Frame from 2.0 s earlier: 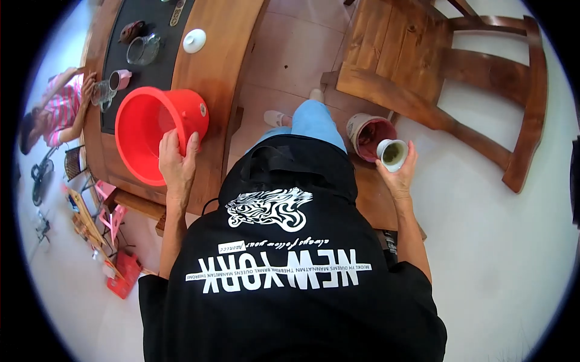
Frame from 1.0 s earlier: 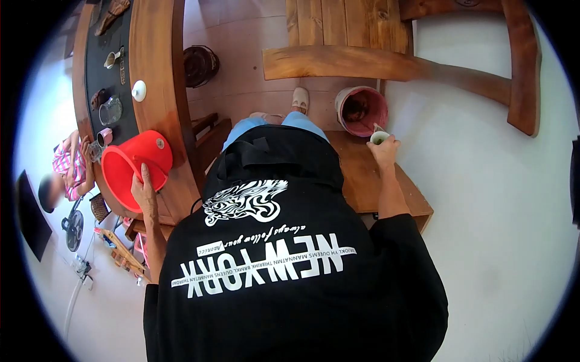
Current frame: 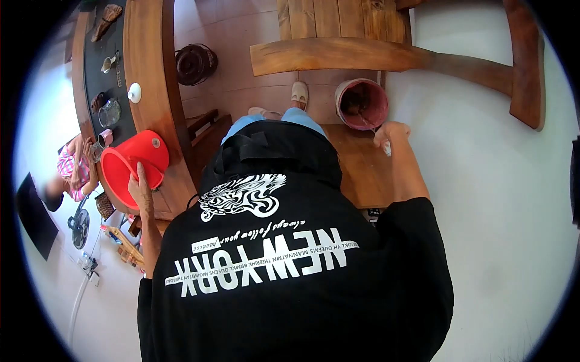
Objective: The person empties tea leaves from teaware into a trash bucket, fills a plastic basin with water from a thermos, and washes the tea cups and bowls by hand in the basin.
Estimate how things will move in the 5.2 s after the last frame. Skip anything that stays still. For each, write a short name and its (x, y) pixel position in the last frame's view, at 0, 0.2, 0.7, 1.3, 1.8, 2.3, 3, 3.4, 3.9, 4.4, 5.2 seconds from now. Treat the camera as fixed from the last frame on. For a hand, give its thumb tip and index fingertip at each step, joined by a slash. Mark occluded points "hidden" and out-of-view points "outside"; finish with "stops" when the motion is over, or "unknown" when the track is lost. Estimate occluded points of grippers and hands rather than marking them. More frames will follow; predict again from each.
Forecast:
white porcelain tea bowl: (386, 145) (391, 145) (383, 125) (290, 93) (101, 205) (105, 211) (129, 180) (123, 182) (116, 189) (116, 192) (104, 218)
left hand: (138, 164)/(144, 169) (138, 164)/(143, 168) (138, 164)/(142, 166) (133, 171)/(130, 170) (108, 219)/(105, 198) (105, 228)/(104, 211) (129, 208)/(138, 210) (125, 212)/(131, 213) (116, 212)/(118, 203) (113, 214)/(117, 201) (104, 230)/(104, 211)
right hand: (379, 146)/(384, 147) (386, 146)/(390, 147) (377, 135)/(394, 116) (281, 110)/(299, 69) (113, 209)/(82, 196) (101, 203)/(103, 197) (120, 174)/(123, 171) (113, 180)/(116, 171) (108, 186)/(113, 179) (106, 188)/(111, 181) (97, 222)/(102, 203)

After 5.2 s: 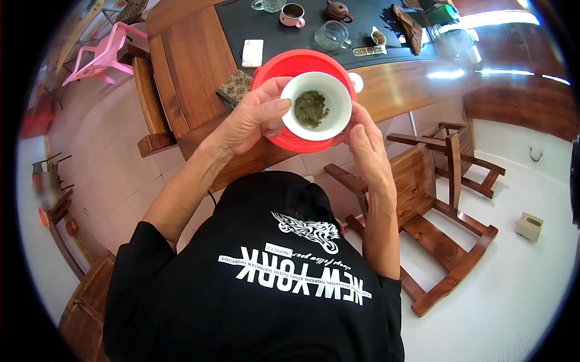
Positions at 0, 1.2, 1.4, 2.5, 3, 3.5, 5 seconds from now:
white porcelain tea bowl: (315, 106) (382, 266) (362, 265) (360, 277) (364, 290) (365, 279) (405, 190)
left hand: (291, 100)/(301, 86) (329, 133)/(329, 130) (327, 131)/(326, 129) (328, 132)/(326, 128) (326, 130)/(324, 127) (328, 133)/(326, 130) (389, 211)/(417, 171)
right hand: (349, 123)/(337, 107) (388, 277)/(386, 258) (366, 268)/(368, 264) (365, 278)/(362, 278) (366, 296)/(366, 289) (367, 282)/(370, 283) (413, 236)/(414, 216)

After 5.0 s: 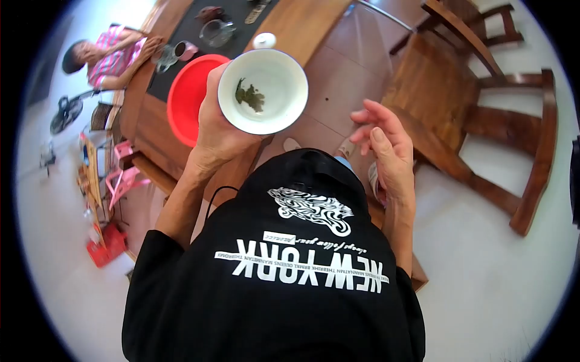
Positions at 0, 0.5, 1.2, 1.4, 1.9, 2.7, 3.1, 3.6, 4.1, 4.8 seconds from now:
white porcelain tea bowl: (263, 91) (198, 123) (201, 109) (198, 112) (184, 115) (188, 113) (206, 102) (341, 118) (418, 196) (425, 207)
left hand: (278, 127)/(247, 65) (220, 143)/(177, 106) (164, 150)/(164, 145) (167, 148)/(165, 142) (189, 148)/(159, 119) (188, 137)/(159, 114) (181, 127)/(157, 114) (231, 119)/(219, 94) (229, 110)/(221, 93) (231, 109)/(223, 94)
right hand: (373, 129)/(367, 102) (207, 116)/(208, 98) (197, 106)/(203, 87) (195, 103)/(203, 90) (186, 105)/(189, 96) (191, 108)/(197, 93) (209, 95)/(217, 80) (358, 119)/(361, 108) (426, 204)/(426, 201) (420, 206)/(433, 211)

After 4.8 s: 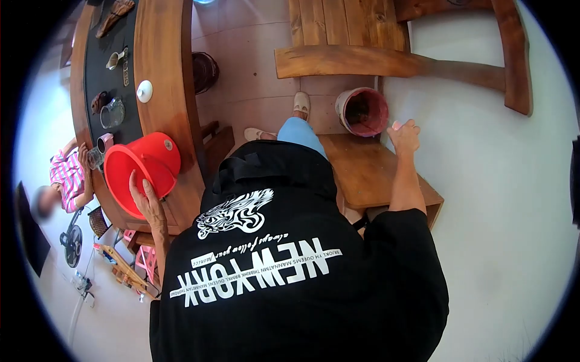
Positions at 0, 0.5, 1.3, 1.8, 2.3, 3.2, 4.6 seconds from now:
white porcelain tea bowl: (397, 127) (400, 136) (292, 101) (150, 148) (143, 164) (158, 164) (198, 132)
left hand: (143, 181)/(134, 171) (143, 181)/(137, 170) (146, 175)/(135, 161) (137, 202)/(142, 128) (130, 195)/(130, 146) (152, 183)/(154, 143) (178, 152)/(180, 116)
right hand: (390, 129)/(408, 126) (406, 130)/(411, 140) (316, 104)/(309, 78) (156, 158)/(170, 108) (152, 169)/(151, 127) (165, 142)/(164, 125) (399, 131)/(399, 130)

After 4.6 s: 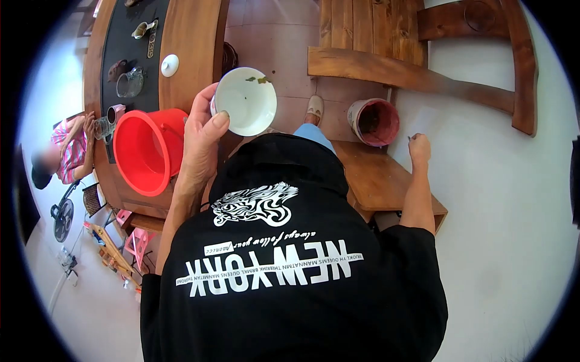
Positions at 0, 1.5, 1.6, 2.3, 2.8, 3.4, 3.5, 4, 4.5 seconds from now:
white porcelain tea bowl: (245, 101) (251, 112) (258, 114) (234, 113) (179, 122) (149, 151) (147, 153) (138, 165) (120, 180)
left hand: (225, 114)/(223, 84) (229, 118)/(236, 95) (235, 119)/(242, 98) (203, 118)/(224, 93) (145, 142)/(161, 115) (124, 171)/(135, 147) (122, 172)/(132, 148) (118, 185)/(124, 161) (108, 198)/(114, 179)
right hand: (413, 141)/(413, 140) (364, 96)/(361, 88) (296, 102)/(300, 79) (366, 105)/(363, 108) (404, 130)/(410, 137) (412, 137)/(419, 144) (413, 140)/(418, 143) (415, 144)/(416, 147) (393, 143)/(398, 150)

